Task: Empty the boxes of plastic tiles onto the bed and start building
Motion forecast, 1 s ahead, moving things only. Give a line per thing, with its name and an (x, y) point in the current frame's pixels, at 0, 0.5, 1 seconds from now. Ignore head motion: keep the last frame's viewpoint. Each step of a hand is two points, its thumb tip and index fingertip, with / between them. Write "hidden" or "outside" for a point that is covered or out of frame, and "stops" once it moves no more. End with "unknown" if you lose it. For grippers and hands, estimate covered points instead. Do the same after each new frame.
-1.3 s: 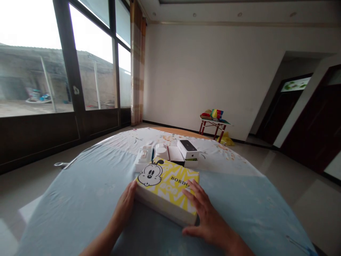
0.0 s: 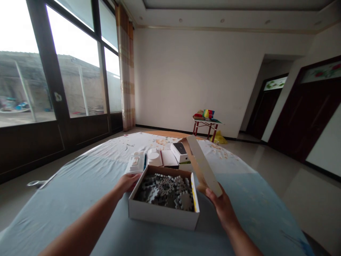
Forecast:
left hand: (144, 172)/(142, 178) (145, 165)/(144, 173) (148, 165)/(149, 170)

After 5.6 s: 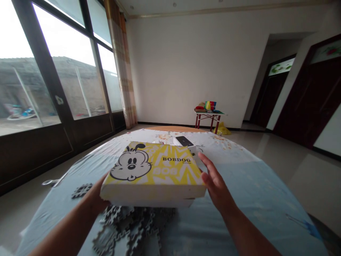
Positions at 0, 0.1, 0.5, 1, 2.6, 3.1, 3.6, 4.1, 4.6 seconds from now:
yellow BOBDOG shoe box: (155, 173) (155, 172) (153, 175) (158, 175) (142, 151) (120, 149) (103, 148) stops
right hand: (204, 175)/(198, 157) (202, 171)/(198, 157) (197, 173)/(189, 160) unknown

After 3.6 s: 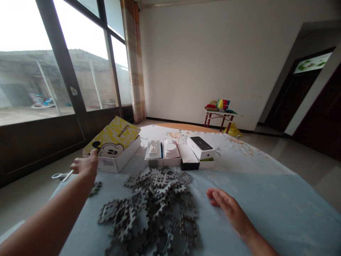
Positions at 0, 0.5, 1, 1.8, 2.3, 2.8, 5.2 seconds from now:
left hand: (98, 147)/(82, 148) (103, 139)/(95, 138) (108, 178)/(106, 176) (174, 196)/(173, 177) (157, 155)/(148, 149) (155, 149)/(146, 145) (151, 154)/(149, 155)

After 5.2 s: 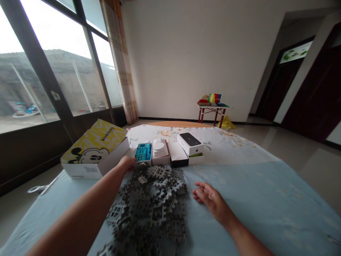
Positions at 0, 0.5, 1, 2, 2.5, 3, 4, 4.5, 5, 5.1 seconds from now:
shallow white phone box: (143, 157) (119, 156) (96, 203) (108, 193) (111, 181) (109, 170) (132, 156) stops
white molded insert with rectangular ridges: hidden (80, 220) (80, 220) (80, 220) (80, 220) (80, 220) (80, 220) (82, 216) (106, 167) (114, 155)
bunch of blue plastic tiles: (143, 151) (119, 149) (102, 201) (119, 218) (129, 219) stops
left hand: (138, 156)/(137, 157) (108, 157)/(110, 158) (76, 214)/(72, 195) (103, 218)/(92, 199) (108, 202)/(96, 186) (89, 177)/(92, 174) (113, 164)/(112, 165) (73, 229)/(68, 223) (95, 173)/(89, 172) (107, 161)/(98, 158)
right hand: (199, 190)/(194, 185) (199, 193)/(195, 187) (199, 195)/(195, 188) (198, 197)/(194, 189) (198, 197)/(194, 189) (198, 197)/(194, 190) (196, 197)/(192, 190) stops

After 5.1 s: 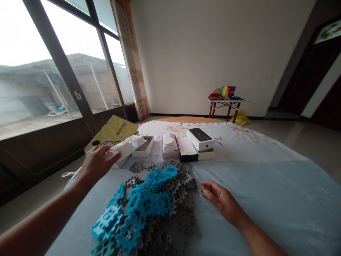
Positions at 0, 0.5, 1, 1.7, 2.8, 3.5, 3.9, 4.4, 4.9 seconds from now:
white molded insert with rectangular ridges: (127, 146) (144, 143) stops
deep white phone box with logo: (170, 151) (170, 151) (170, 151) hidden (202, 216) (202, 210) (201, 195) (166, 186) (191, 181)
white molded insert with round bump: (169, 142) (169, 142) (169, 141) hidden (198, 188) (196, 184) (167, 157) (119, 147) (147, 163)
bunch of red plastic tiles: hidden hidden hidden hidden hidden hidden (199, 182) (170, 180) (191, 176)
left hand: (121, 152)/(114, 150) (146, 143)/(140, 137) (166, 152)/(164, 154) unknown
right hand: (204, 192)/(200, 185) (203, 191)/(200, 185) (203, 191)/(199, 185) (203, 191)/(200, 186) (230, 191)/(209, 179) (222, 197)/(209, 169) (222, 196)/(217, 162) (179, 206)/(191, 159) (203, 194)/(215, 158)

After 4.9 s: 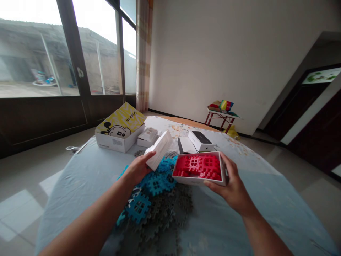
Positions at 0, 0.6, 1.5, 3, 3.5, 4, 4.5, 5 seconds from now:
deep white phone box with logo: (199, 169) (210, 167) (198, 164) (215, 167) (201, 160) (198, 164) (194, 169) (198, 164)
white molded insert with round bump: (159, 150) (162, 155) (150, 147) (148, 142) (160, 146) (182, 146) (191, 162) (196, 157)
bunch of red plastic tiles: (198, 166) (209, 165) (192, 163) (175, 184) stops
left hand: (155, 152)/(159, 153) (162, 160)/(163, 159) (147, 152)/(149, 150) (148, 150)/(148, 145) (161, 161)/(152, 143) (172, 149)/(170, 142) (185, 145)/(179, 148) (181, 159)/(181, 153)
right hand: (208, 179)/(222, 154) (218, 179)/(234, 151) (202, 176)/(205, 150) (226, 180)/(219, 162) (211, 174)/(228, 150) unknown

